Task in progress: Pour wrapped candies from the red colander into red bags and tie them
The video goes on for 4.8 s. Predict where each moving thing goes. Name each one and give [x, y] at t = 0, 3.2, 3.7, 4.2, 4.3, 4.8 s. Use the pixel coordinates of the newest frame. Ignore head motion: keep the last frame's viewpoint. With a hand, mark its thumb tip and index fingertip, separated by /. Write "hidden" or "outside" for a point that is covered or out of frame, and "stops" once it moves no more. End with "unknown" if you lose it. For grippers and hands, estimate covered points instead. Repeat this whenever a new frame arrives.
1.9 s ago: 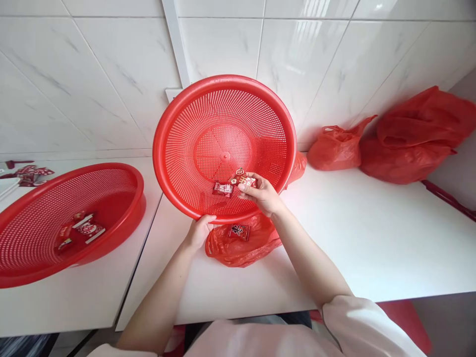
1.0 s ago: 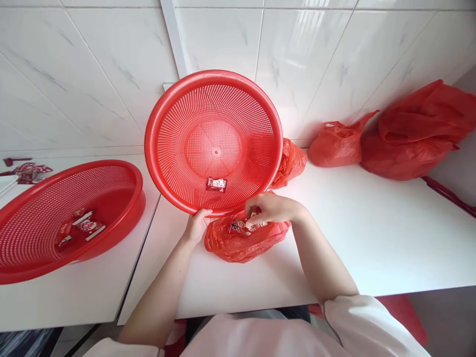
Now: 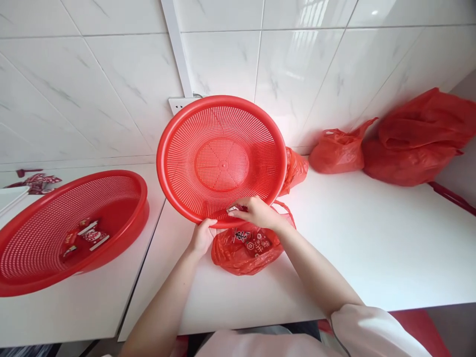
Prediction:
small red colander: [222, 162] [205, 180] stops
red plastic bag: [248, 249] [248, 249] [248, 249] [250, 250] [251, 252] [256, 259]
red and white wrapped candy: [234, 209] hidden [258, 248] [258, 248] [258, 248] hidden
right hand: [232, 215]/[230, 215] [223, 243]/[216, 236] [300, 189]/[296, 192] [293, 232]/[294, 225] [296, 229]/[294, 230] [322, 150]/[304, 162]

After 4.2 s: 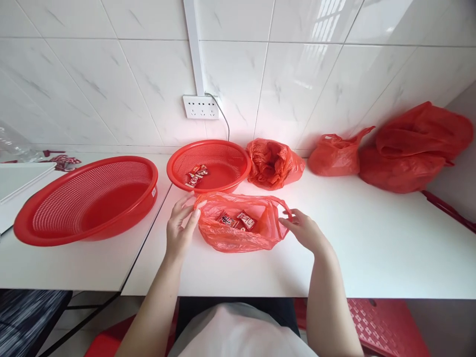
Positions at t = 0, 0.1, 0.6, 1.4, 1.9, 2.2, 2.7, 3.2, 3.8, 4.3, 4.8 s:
red plastic bag: [239, 224] [240, 225] [235, 201] [233, 218] [233, 225] [241, 224] [250, 223] [261, 211] [290, 227] [407, 210] [407, 210]
left hand: [201, 212]/[205, 204] [202, 209]/[204, 201] [204, 160]/[204, 135] [235, 174]/[242, 184] [229, 213]/[240, 213] [231, 205]/[244, 203] [238, 194]/[246, 201] [218, 191]/[225, 201] [221, 205]/[223, 206] [223, 205]/[224, 207] [233, 210]/[234, 209]
right hand: [281, 218]/[283, 214] [283, 214]/[283, 217] [294, 135]/[284, 146] [253, 178]/[253, 177] [256, 189]/[242, 185] [244, 187]/[231, 187] [261, 179]/[255, 186] [301, 175]/[293, 186] [302, 216]/[296, 208] [337, 185]/[337, 179] [284, 173]/[284, 172]

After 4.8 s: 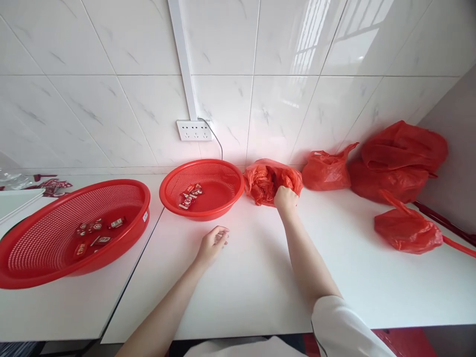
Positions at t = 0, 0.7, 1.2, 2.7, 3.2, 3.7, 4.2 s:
red plastic bag: hidden [268, 182] [257, 176] [258, 208] [217, 176] [189, 185] [206, 232]
crumpled red plastic bag: hidden hidden hidden [298, 258] [267, 270] [260, 254] [231, 159]
left hand: [229, 233]/[230, 232] [260, 180]/[257, 177] unknown
right hand: [279, 191]/[279, 190] [265, 191]/[267, 193] [287, 182]/[295, 197] [296, 168]/[277, 172] [247, 255]/[237, 229] [269, 237]/[266, 239] [247, 206]/[241, 211]

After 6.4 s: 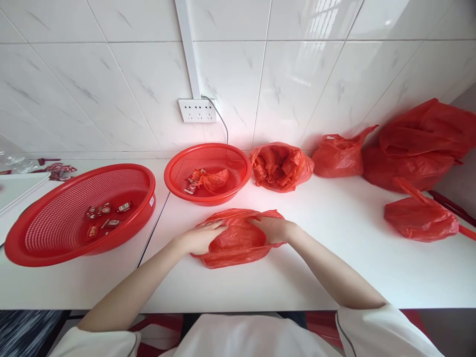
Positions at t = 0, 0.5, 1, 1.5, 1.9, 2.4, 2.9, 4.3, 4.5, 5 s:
small red colander: [207, 174] [207, 173] [210, 166] [200, 160] [211, 155] [217, 154] [214, 152] [213, 154] [212, 154] [225, 156]
red plastic bag: [238, 239] [229, 231] stops
crumpled red plastic bag: [213, 179] [212, 182] [214, 174] [272, 155] [264, 193] stops
dark red candy packet with white logo: hidden hidden hidden hidden hidden [227, 189] [228, 185] [224, 231] stops
red candy packet with white ends: hidden hidden hidden hidden hidden hidden [221, 189] [228, 197] [232, 208] [236, 229]
left hand: [212, 250]/[230, 227] [196, 198]/[203, 199] [199, 206]/[204, 201] [201, 204]/[205, 198] [209, 206]/[209, 198] [212, 207]/[213, 198] [210, 206]/[210, 196] [209, 206]/[211, 198] [209, 206]/[212, 198] [214, 209]/[217, 202]

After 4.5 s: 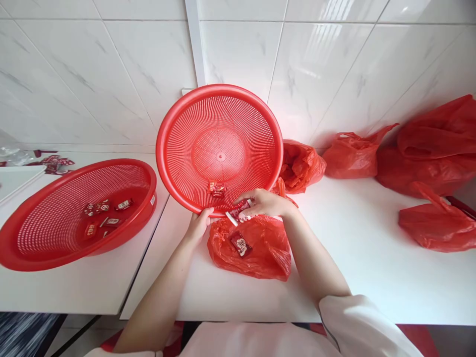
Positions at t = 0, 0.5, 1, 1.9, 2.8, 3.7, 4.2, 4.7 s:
small red colander: [219, 151] [233, 153] [221, 150] [229, 152] [227, 151] [221, 152] [222, 150] [214, 150]
red candy packet with white ends: [239, 211] [244, 234] stops
small red wrapped candy: hidden [224, 192] [234, 205] [256, 258] stops
small dark red wrapped candy: hidden hidden [226, 192] [237, 202] [247, 207] [264, 245] stops
red and gold wrapped candy: [213, 186] [213, 186] [213, 186] [213, 186] [213, 186] [232, 203] [240, 211] [253, 251]
right hand: [241, 216]/[234, 208] [227, 210]/[220, 193] [236, 204]/[231, 206] [234, 204]/[229, 202] [240, 209]/[238, 203] [234, 206]/[227, 203] [242, 212]/[242, 209] [263, 195]/[257, 185]

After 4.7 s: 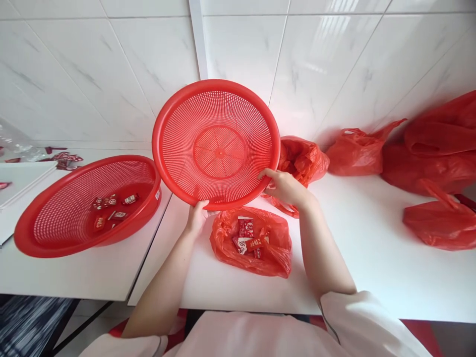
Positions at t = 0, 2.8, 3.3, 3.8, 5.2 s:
small red colander: [216, 146] [206, 166] stops
red plastic bag: [251, 242] [251, 242] [251, 242] [252, 239] [240, 220]
right hand: [264, 190]/[258, 180] [145, 237]/[130, 216] [262, 220]/[264, 217] [295, 213]/[293, 210] [283, 205]/[287, 202]

